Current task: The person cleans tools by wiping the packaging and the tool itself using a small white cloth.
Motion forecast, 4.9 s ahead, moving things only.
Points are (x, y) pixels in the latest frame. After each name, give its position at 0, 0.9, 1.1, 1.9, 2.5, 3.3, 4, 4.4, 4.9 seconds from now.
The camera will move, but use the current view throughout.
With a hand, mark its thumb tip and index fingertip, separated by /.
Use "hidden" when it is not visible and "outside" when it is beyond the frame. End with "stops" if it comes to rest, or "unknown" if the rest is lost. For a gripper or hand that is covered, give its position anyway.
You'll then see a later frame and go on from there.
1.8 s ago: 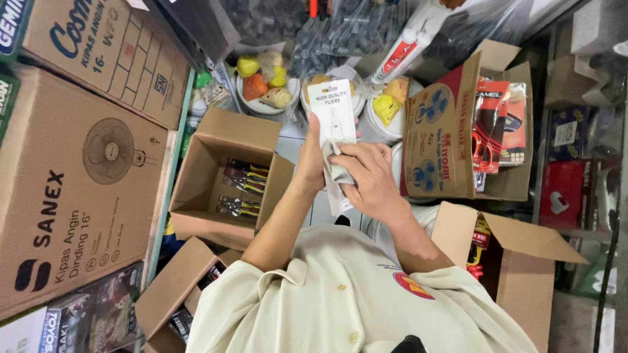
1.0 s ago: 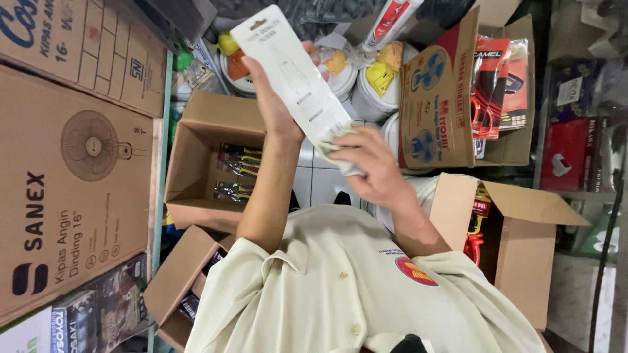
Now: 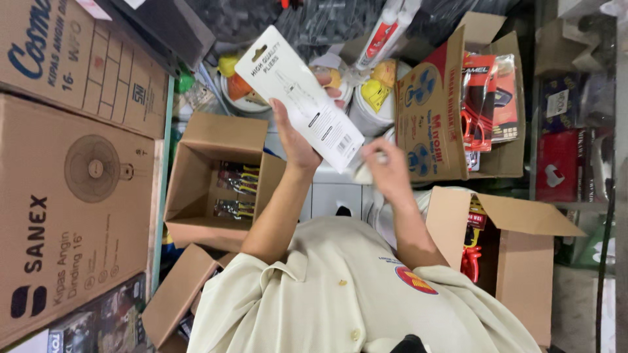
small white cloth: (365, 172) (446, 124) (472, 92) outside outside outside outside outside outside
packaged yellow-handled pliers: (301, 99) (458, 40) (473, 12) outside outside outside outside outside outside
left hand: (269, 103)/(315, 76) (436, 95)/(423, 35) (435, 87)/(421, 42) outside outside outside outside outside outside
right hand: (367, 149)/(368, 149) (425, 121)/(432, 92) (447, 93)/(459, 51) outside outside outside outside outside outside

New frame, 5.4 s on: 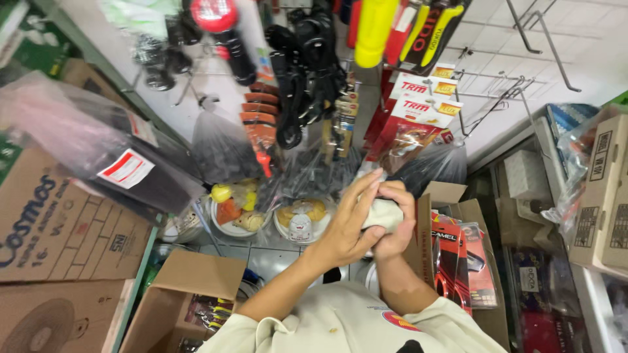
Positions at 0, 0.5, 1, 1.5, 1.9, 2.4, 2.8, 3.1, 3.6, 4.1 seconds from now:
small white cloth: (384, 215) (275, 302) outside outside outside outside outside outside outside outside
packaged yellow-handled pliers: (210, 312) (210, 312) (210, 312) (210, 312) (210, 312) (210, 312) outside outside outside outside
left hand: (385, 229)/(377, 182) (272, 312)/(254, 290) outside outside outside outside outside outside outside outside
right hand: (408, 222)/(383, 193) (304, 312)/(291, 260) outside outside outside outside outside outside outside outside

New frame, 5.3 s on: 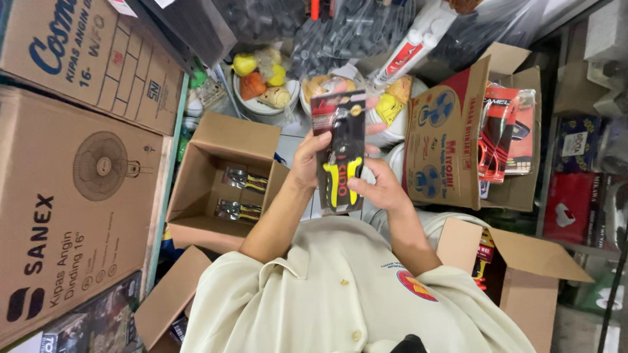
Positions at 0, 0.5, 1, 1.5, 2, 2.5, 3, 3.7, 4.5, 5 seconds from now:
small white cloth: hidden (366, 107) (395, 96) (345, 136) (335, 117) (350, 162) (342, 159) (378, 151) (353, 124) (341, 144)
packaged yellow-handled pliers: (339, 152) (345, 164) (336, 156) (323, 143) (333, 151) (313, 138) (326, 154) (291, 118) (315, 123) (296, 117)
left hand: (324, 130)/(346, 92) (332, 127)/(356, 117) (318, 138)/(346, 126) (299, 124)/(322, 109) (312, 123)/(335, 117) (293, 114)/(315, 103) (298, 118)/(323, 105) (251, 97)/(273, 69) (273, 97)/(315, 70) (255, 92)/(281, 61)
right hand: (351, 182)/(343, 170) (363, 138)/(376, 119) (393, 91)/(398, 86) (342, 140)/(343, 126) (332, 143)/(331, 119) (351, 158)/(351, 146) (342, 171)/(344, 152) (368, 153)/(373, 140) (353, 144)/(352, 121) (342, 163)/(342, 143)

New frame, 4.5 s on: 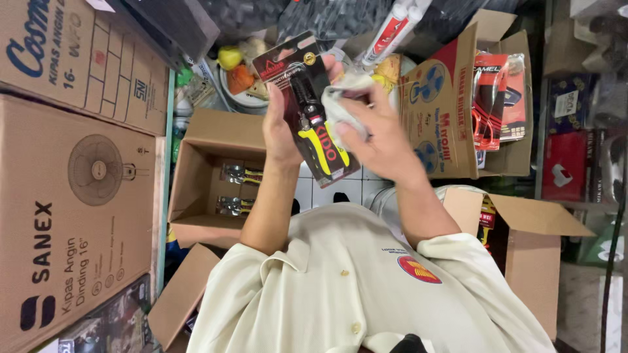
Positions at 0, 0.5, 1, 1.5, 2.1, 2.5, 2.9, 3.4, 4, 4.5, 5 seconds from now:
small white cloth: (345, 106) (335, 128) (375, 117) (315, 127) (360, 113) (330, 137) (355, 126) (322, 122) (373, 122) (322, 136) (326, 121)
packaged yellow-handled pliers: (307, 110) (287, 105) (286, 98) (285, 89) (282, 93) (269, 93) (279, 103) (292, 105) (301, 109) (310, 114) (310, 114)
left hand: (261, 85)/(301, 53) (242, 82)/(266, 47) (247, 72)/(271, 41) (272, 64)/(268, 40) (233, 69)/(256, 33) (217, 73)/(229, 31) (232, 85)/(268, 50) (251, 81)/(276, 43) (265, 79)/(295, 52) (311, 91)/(308, 60) (307, 91)/(299, 64)
right hand: (347, 127)/(344, 103) (338, 148)/(336, 127) (370, 135)/(371, 116) (328, 161)/(306, 133) (362, 132)/(362, 108) (341, 163)/(329, 147) (358, 140)/(353, 120) (327, 153)/(314, 131) (371, 144)/(367, 121) (325, 150)/(321, 125) (328, 153)/(321, 135)

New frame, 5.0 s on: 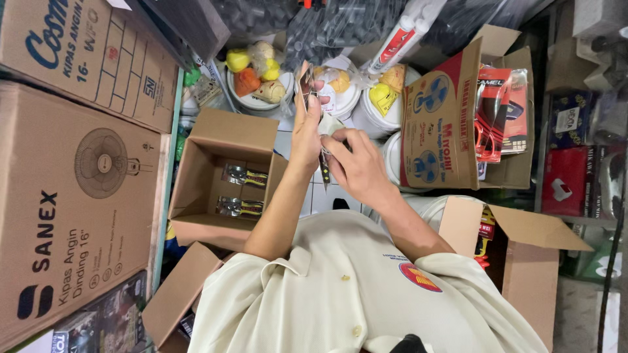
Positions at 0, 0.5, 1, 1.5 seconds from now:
small white cloth: (331, 126) (372, 152) (353, 149) (345, 151)
packaged yellow-handled pliers: (315, 120) (287, 117) (273, 118) (297, 120)
left hand: (312, 97)/(305, 70) (253, 95)/(273, 69) (224, 94)/(263, 70) (251, 88)/(297, 68)
right hand: (332, 158)/(325, 140) (369, 154)/(370, 137) (363, 156)/(359, 141) (348, 160)/(341, 143)

